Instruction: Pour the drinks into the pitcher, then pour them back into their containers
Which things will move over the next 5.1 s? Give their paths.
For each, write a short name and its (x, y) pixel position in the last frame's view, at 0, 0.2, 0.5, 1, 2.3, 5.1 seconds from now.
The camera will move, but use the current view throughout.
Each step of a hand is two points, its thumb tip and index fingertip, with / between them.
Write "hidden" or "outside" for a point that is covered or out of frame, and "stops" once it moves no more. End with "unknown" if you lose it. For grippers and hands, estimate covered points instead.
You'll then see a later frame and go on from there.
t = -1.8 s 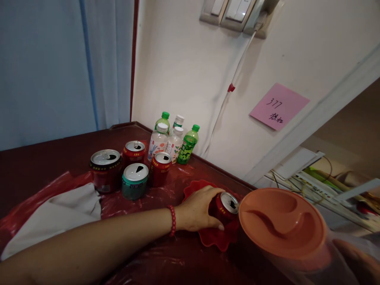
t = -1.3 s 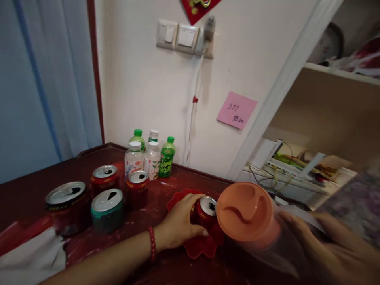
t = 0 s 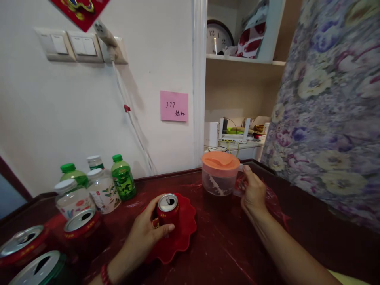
red drink can: (168, 213) (166, 211) (165, 211) (178, 220) (265, 185) hidden
left hand: (174, 223)/(167, 196) (172, 220)/(164, 194) (173, 221)/(166, 195) (182, 238)/(173, 196) (179, 228)/(173, 202) (65, 226)/(76, 195)
right hand: (245, 166)/(247, 182) (247, 165)/(245, 173) (246, 165)/(254, 162) (174, 246)/(174, 196) (256, 180)/(260, 173) unknown

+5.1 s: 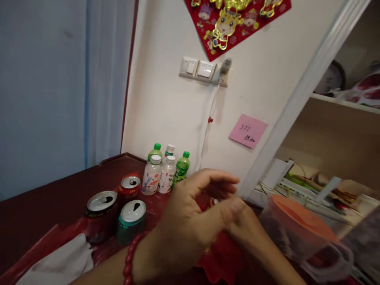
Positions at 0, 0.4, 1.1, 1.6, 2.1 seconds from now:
clear pitcher with orange lid: (294, 236) (294, 236) (294, 236) (293, 225) (300, 237)
left hand: (244, 203)/(240, 183) (240, 199)/(235, 185) (220, 219)/(213, 185) (220, 233)/(216, 200) (219, 236)/(220, 209)

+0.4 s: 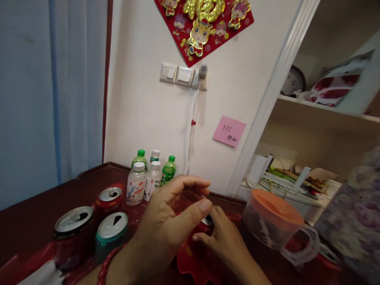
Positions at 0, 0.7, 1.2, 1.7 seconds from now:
left hand: (210, 201)/(208, 187) (205, 221)/(198, 188) (206, 236)/(202, 203) (205, 239)/(206, 212)
right hand: (196, 233)/(199, 207) (318, 217)/(306, 223) (316, 230)/(303, 242) (324, 219)/(318, 240)

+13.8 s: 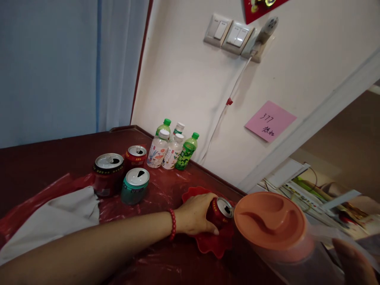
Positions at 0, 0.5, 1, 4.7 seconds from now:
clear pitcher with orange lid: hidden hidden (281, 239) (309, 235)
left hand: (219, 237)/(221, 202) (218, 235)/(222, 203) (217, 233)/(223, 203) (220, 227)/(226, 200)

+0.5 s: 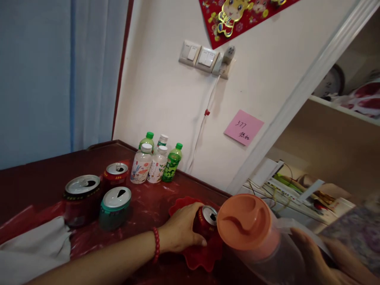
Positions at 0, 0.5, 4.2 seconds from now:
clear pitcher with orange lid: hidden (258, 240) (281, 231)
left hand: (206, 248)/(209, 213) (206, 247)/(209, 212) (208, 239)/(212, 209)

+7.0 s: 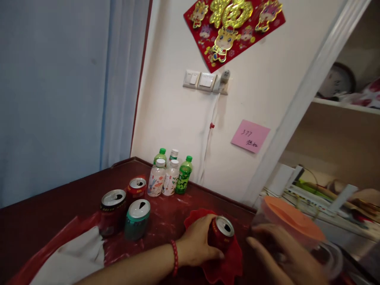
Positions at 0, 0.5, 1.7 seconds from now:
red drink can: (220, 235) (233, 239) outside
left hand: (224, 264)/(223, 222) (240, 259)/(237, 221) (244, 248)/(238, 223)
right hand: (246, 244)/(247, 230) (226, 254)/(231, 213) outside

